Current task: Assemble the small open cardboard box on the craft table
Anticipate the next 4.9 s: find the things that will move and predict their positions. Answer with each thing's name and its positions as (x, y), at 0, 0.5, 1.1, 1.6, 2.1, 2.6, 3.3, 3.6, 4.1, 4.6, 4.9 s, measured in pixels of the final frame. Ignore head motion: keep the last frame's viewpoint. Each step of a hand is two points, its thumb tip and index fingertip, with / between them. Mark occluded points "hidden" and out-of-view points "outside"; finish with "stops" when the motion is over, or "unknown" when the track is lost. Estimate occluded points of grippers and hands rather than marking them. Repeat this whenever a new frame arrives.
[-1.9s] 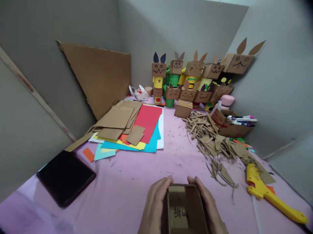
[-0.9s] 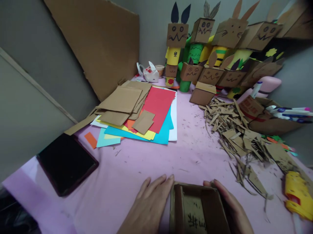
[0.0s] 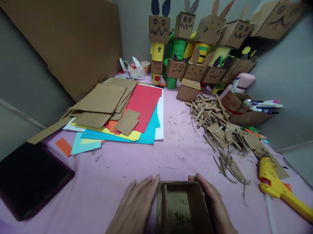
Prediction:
small open cardboard box: (183, 208) (188, 216) (185, 222) (184, 216) (184, 214) (182, 213) (181, 210) (173, 203) (173, 203) (170, 204) (189, 215)
left hand: (159, 225)/(155, 183) outside/(159, 183) outside/(167, 186) outside/(167, 188) outside/(162, 183) outside/(156, 174) outside/(209, 199) unknown
right hand: (190, 200)/(188, 179) (203, 208)/(195, 175) outside/(195, 171) outside/(195, 172) outside/(198, 178) outside/(216, 190) outside/(187, 182) outside/(190, 182) outside/(190, 183) outside/(189, 184) outside/(187, 187)

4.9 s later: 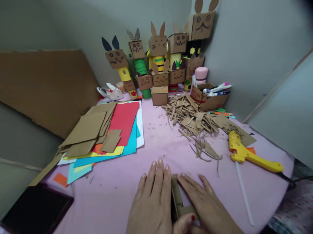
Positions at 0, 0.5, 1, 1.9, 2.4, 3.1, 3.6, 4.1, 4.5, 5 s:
small open cardboard box: (174, 203) (162, 202) (162, 202) (157, 219) (158, 218) (158, 206) (156, 212) (154, 214) (155, 218) (160, 210)
left hand: (187, 211)/(171, 167) (161, 227)/(141, 168) (111, 214)/(116, 187) (110, 215)/(116, 186) (112, 212)/(116, 184) (118, 209)/(117, 186) (125, 197)/(122, 180) (127, 194)/(124, 179) (126, 197)/(124, 182) (129, 199)/(125, 183)
right hand: (193, 221)/(176, 181) (181, 219)/(175, 179) (154, 215)/(149, 166) (120, 212)/(128, 168) (112, 213)/(124, 168) (114, 197)/(116, 162) (121, 195)/(125, 168) (121, 196)/(124, 168) (120, 198)/(120, 167) (129, 196)/(130, 171)

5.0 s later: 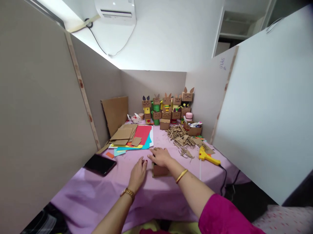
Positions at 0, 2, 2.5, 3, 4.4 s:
left hand: (147, 161)/(145, 157) (170, 154)/(168, 150) (171, 148)/(169, 145) (148, 148)/(149, 149) (161, 134)/(159, 131)

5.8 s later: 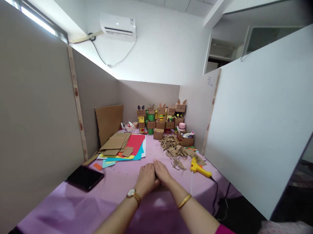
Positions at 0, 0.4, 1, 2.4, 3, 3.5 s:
small open cardboard box: (156, 181) hidden hidden (152, 179) (154, 178) (151, 186)
right hand: (149, 163)/(150, 161) (141, 166)/(141, 163) (142, 167)/(144, 165) (166, 193)/(165, 188) (162, 185)/(163, 188) (161, 187)/(162, 189)

